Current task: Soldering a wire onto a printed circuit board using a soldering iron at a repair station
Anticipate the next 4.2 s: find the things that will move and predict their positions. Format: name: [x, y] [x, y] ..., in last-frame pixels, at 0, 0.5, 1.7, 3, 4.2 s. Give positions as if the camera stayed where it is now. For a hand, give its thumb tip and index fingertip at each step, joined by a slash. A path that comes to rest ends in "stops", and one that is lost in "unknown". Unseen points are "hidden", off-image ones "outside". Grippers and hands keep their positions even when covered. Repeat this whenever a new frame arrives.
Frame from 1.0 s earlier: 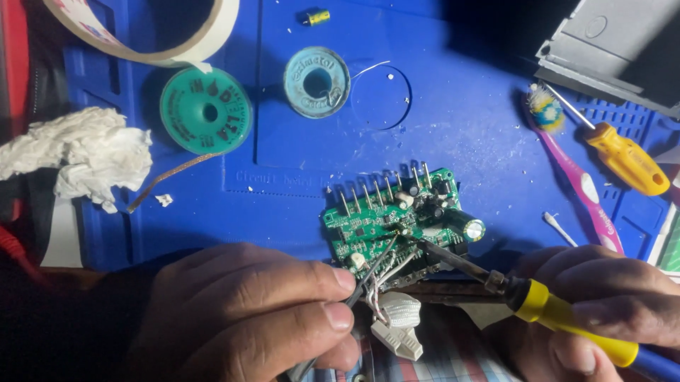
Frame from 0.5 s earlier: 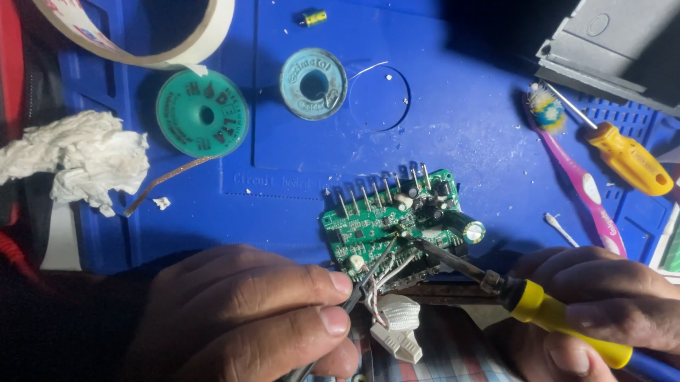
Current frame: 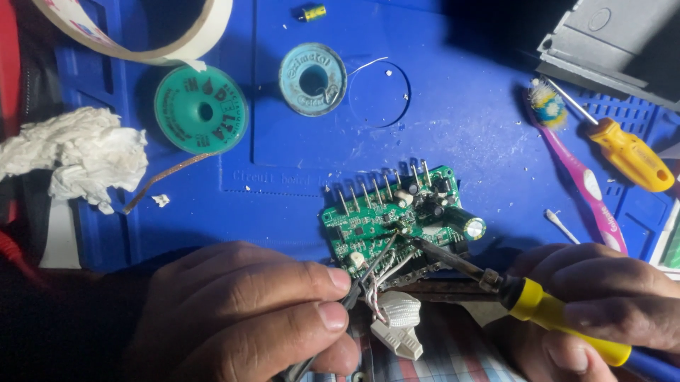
yellow-handled soldering iron: [542, 307] [543, 307] [543, 310] [545, 312] [555, 311]
left hand: [331, 341]/[335, 316] [331, 339]/[335, 318] [343, 339]/[338, 321] [347, 343]/[347, 322] [350, 341]/[336, 317]
right hand: [562, 336]/[568, 325] [561, 339]/[572, 327] [551, 340]/[564, 335] [559, 341]/[564, 333] [580, 346]/[591, 332]

